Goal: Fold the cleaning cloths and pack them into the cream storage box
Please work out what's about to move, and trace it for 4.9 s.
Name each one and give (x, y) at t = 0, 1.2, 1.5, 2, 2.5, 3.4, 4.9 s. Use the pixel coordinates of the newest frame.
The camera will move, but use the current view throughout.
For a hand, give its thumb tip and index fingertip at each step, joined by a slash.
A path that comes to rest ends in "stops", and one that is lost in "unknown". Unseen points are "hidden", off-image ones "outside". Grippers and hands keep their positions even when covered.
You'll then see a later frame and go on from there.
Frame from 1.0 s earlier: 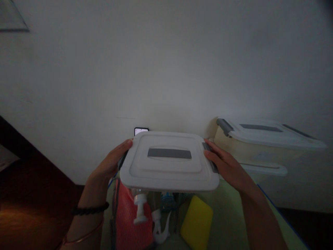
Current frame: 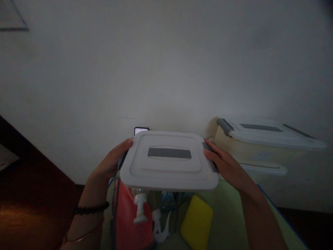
white box lid with grey handle: (170, 159) (168, 157) (168, 155) (169, 156) (168, 159) (167, 162) (257, 216)
cream storage box: (170, 177) (168, 174) (168, 173) (168, 174) (163, 178) (146, 179) (159, 156)
left hand: (136, 141)/(141, 143) (134, 140)/(139, 140) (133, 140)/(137, 137) (133, 139)/(136, 138) (134, 139)/(139, 137) (138, 139)/(142, 134) (125, 137)/(129, 134)
right hand: (205, 150)/(202, 138) (205, 149)/(197, 142) (206, 150)/(198, 142) (207, 149)/(201, 144) (192, 160)/(188, 149) (161, 139)/(168, 148) (238, 195)/(233, 195)

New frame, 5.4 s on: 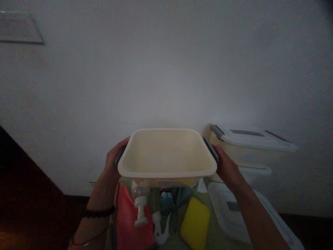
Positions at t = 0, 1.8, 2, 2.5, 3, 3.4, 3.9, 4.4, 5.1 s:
cream storage box: (168, 157) (180, 144) (180, 145) (180, 161) (206, 173) (260, 203) (262, 204) (254, 203) (254, 203)
left hand: (129, 140)/(132, 140) (139, 137)/(144, 134) (139, 137)/(144, 133) (147, 141)/(151, 138) (164, 151)/(168, 144) (209, 212)/(205, 163) (215, 207)/(214, 168) (183, 193)/(188, 178) (148, 177)/(152, 165)
right hand: (217, 143)/(200, 144) (216, 138)/(212, 132) (215, 138)/(211, 132) (214, 150)/(206, 140) (247, 167)/(231, 155) (298, 196)/(277, 182) unknown

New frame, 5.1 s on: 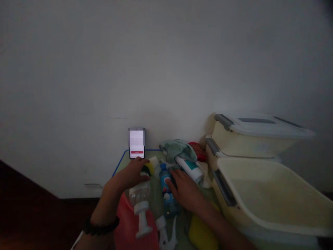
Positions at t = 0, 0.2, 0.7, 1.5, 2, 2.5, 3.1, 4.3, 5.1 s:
pink cleaning cloth: (131, 228) (131, 228) (131, 228) (131, 228) (131, 228) (139, 248) (141, 205) (138, 231) (138, 231)
small yellow and green sponge: (148, 169) (148, 169) (154, 166) (159, 177) stops
clear pump bottle: (140, 196) (140, 196) (140, 196) (147, 195) (147, 193) (150, 196) stops
left hand: (147, 178)/(150, 164) (152, 178)/(153, 166) (156, 171)/(156, 162) (144, 172)/(147, 168) (137, 175)/(142, 167) (129, 208)/(132, 205) (128, 171)/(131, 168) (133, 174)/(133, 161) (146, 183)/(151, 173)
right hand: (168, 180)/(169, 172) (167, 179)/(168, 172) (177, 189)/(172, 180) (171, 209)/(165, 189) (176, 206)/(166, 191) (174, 205)/(167, 190) (172, 204)/(168, 188) (172, 197)/(171, 178) (175, 193)/(176, 176)

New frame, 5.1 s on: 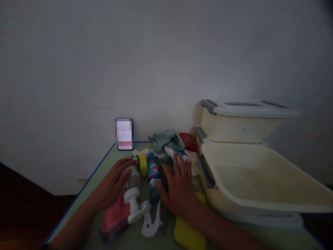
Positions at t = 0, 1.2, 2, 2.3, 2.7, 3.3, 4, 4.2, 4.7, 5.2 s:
green cleaning cloth: (164, 168) (164, 168) (160, 163) (160, 164) (161, 168) (165, 168) (169, 166) (169, 163) (164, 168) (163, 168)
small yellow and green sponge: (142, 165) (142, 165) (142, 165) (142, 165) (142, 165) (142, 165) (144, 163) (143, 166) (143, 161) (138, 136)
left hand: (128, 171)/(136, 163) (130, 171)/(137, 162) (129, 171)/(137, 164) (130, 171)/(137, 164) (129, 171)/(137, 164) (130, 171)/(137, 162) (148, 164)/(153, 155) (142, 171)/(151, 159) (144, 164)/(150, 154) (142, 145)/(142, 134)
right hand: (157, 180)/(162, 165) (162, 177)/(163, 171) (162, 176)/(162, 170) (165, 178)/(170, 171) (168, 182)/(171, 171) (168, 183)/(166, 181) (170, 180)/(166, 180) (174, 174)/(171, 169) (171, 181)/(168, 172) (171, 183)/(168, 178)

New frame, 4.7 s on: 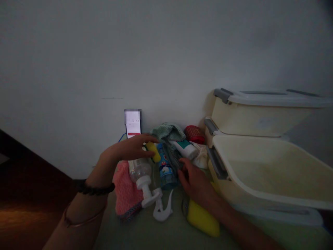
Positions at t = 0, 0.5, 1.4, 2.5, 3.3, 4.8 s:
green cleaning cloth: (174, 157) (174, 157) (173, 158) (174, 160) (140, 142) (152, 140)
small yellow and green sponge: (153, 151) (149, 125) (151, 150) hidden hidden hidden
left hand: (153, 153)/(159, 144) (152, 134)/(152, 124) (150, 158)/(150, 145) (161, 147)/(168, 143) unknown
right hand: (180, 171)/(176, 162) (180, 172)/(177, 168) (181, 170)/(178, 166) (189, 169)/(189, 165) (184, 170)/(183, 166) (179, 174)/(183, 151)

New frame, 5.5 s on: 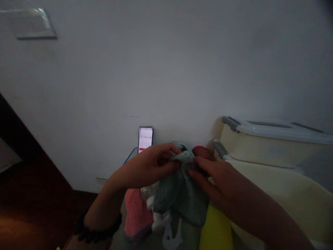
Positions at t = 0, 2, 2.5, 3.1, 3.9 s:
green cleaning cloth: (182, 187) (188, 170) (189, 154) (190, 150) (180, 158)
left hand: (181, 169)/(184, 167) (164, 154)/(163, 115) (157, 140)/(151, 118) (150, 134)/(146, 116) (145, 126)/(145, 126)
right hand: (189, 171)/(188, 182) (217, 146)/(215, 124) (229, 148)/(221, 136) (242, 138)/(238, 126) (222, 164)/(212, 158)

